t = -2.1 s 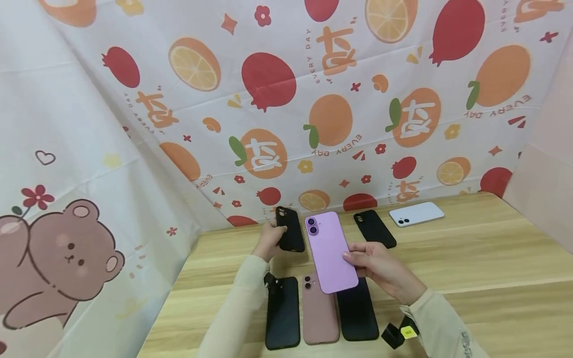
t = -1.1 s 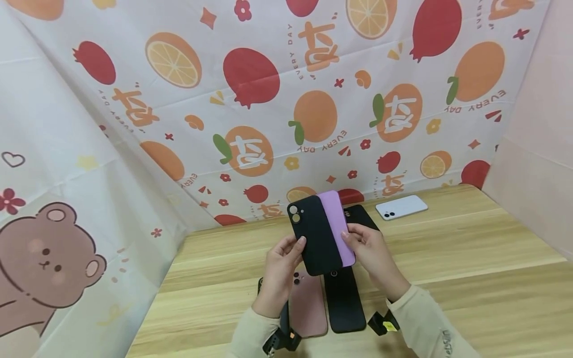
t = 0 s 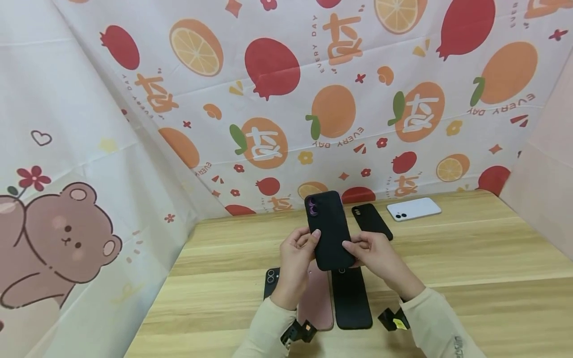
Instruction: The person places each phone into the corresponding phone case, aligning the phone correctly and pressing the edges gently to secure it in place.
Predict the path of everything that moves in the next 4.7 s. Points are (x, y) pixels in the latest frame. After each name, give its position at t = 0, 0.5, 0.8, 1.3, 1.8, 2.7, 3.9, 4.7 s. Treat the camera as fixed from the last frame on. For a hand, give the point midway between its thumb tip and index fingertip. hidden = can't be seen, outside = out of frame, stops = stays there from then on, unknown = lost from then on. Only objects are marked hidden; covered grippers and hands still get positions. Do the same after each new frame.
purple phone: (329, 231) (337, 222) (344, 212) (337, 210) (330, 218) (344, 235) (341, 241) (342, 247)
black phone case: (329, 231) (337, 222) (344, 212) (337, 210) (330, 218) (344, 235) (341, 241) (342, 247)
left hand: (305, 230) (312, 229) (325, 246) (321, 242) (305, 220) (318, 236) (311, 229) (310, 222)
right hand: (330, 243) (337, 236) (344, 228) (337, 233) (333, 241) (344, 227) (345, 218) (340, 226)

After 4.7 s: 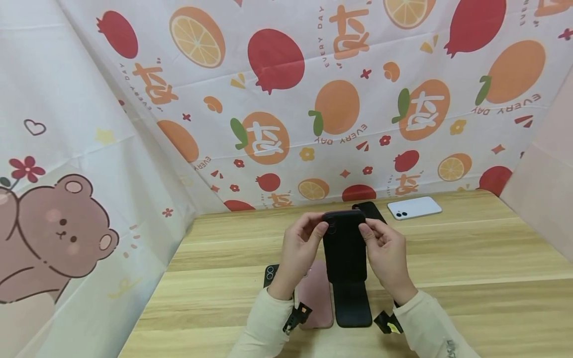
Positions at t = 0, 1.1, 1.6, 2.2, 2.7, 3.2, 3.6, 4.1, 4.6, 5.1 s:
purple phone: (345, 247) (349, 248) (348, 258) (386, 266) (397, 281) (394, 284) (393, 285) (391, 289) stops
black phone case: (345, 247) (349, 248) (348, 258) (386, 266) (397, 281) (394, 284) (393, 285) (391, 289) stops
left hand: (313, 221) (319, 228) (312, 225) (352, 259) (368, 281) (366, 285) (365, 287) (363, 289) (362, 288) (342, 253)
right hand: (344, 225) (351, 222) (348, 233) (384, 252) (391, 268) (386, 278) (383, 279) (378, 281) (377, 281) (398, 242)

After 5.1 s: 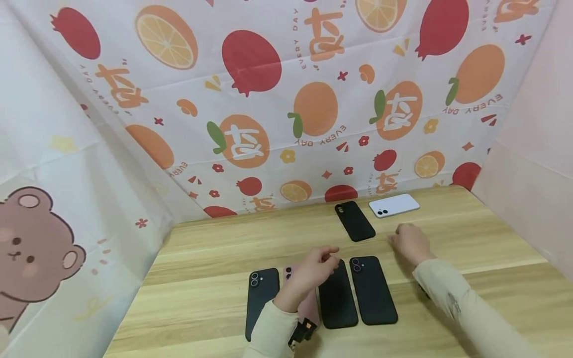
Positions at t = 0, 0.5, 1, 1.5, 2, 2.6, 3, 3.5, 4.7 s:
white phone: (394, 206) (394, 206) (389, 209) (390, 214) (389, 217) (364, 207) (339, 219) (322, 225) (331, 230)
left hand: (326, 255) (311, 244) (313, 244) (314, 244) (313, 244) (320, 248) (315, 228) (306, 229) (315, 236)
right hand: (380, 241) (378, 210) (377, 214) (380, 220) (382, 219) (356, 214) (329, 228) (317, 235) (329, 235)

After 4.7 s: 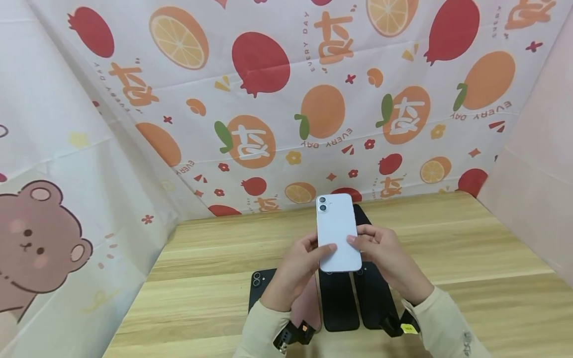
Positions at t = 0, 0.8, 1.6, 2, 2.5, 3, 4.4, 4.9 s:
white phone: (338, 233) (336, 230) (333, 235) (336, 240) (327, 236) (323, 236) (313, 229) (311, 233)
black phone case: (362, 216) (362, 216) (362, 216) (362, 216) (362, 216) (355, 220) (354, 202) (339, 224)
left hand: (319, 238) (322, 241) (311, 233) (312, 236) (305, 233) (301, 233) (290, 229) (295, 229)
right hand: (333, 238) (329, 240) (325, 248) (331, 239) (353, 227) (343, 234) (352, 210) (335, 228)

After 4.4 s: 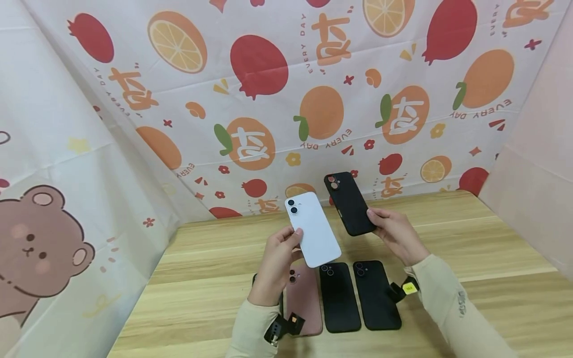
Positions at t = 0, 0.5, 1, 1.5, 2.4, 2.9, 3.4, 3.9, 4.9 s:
white phone: (312, 230) (311, 234) (314, 237) (327, 230) (339, 214) (339, 213) (338, 212) (343, 213) (340, 230)
black phone case: (350, 204) (332, 225) (333, 227) (335, 227) (341, 212) (341, 212) (340, 213) (346, 214) (342, 229)
left hand: (290, 230) (295, 230) (301, 231) (303, 228) (319, 243) (318, 240) (317, 244) (321, 242) (309, 233)
right hand: (352, 211) (335, 229) (334, 233) (332, 236) (336, 233) (333, 238) (332, 239) (340, 231) (338, 226)

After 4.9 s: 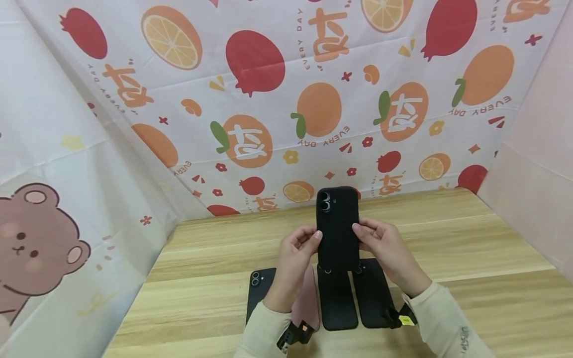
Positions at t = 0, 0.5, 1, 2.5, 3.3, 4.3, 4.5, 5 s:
white phone: (338, 229) (334, 238) (331, 240) (336, 255) (336, 257) (335, 256) (338, 259) (334, 263)
black phone case: (338, 229) (334, 238) (331, 240) (336, 255) (336, 257) (335, 256) (338, 259) (334, 263)
right hand: (335, 224) (332, 233) (329, 236) (332, 230) (332, 231) (340, 229) (339, 229) (334, 235)

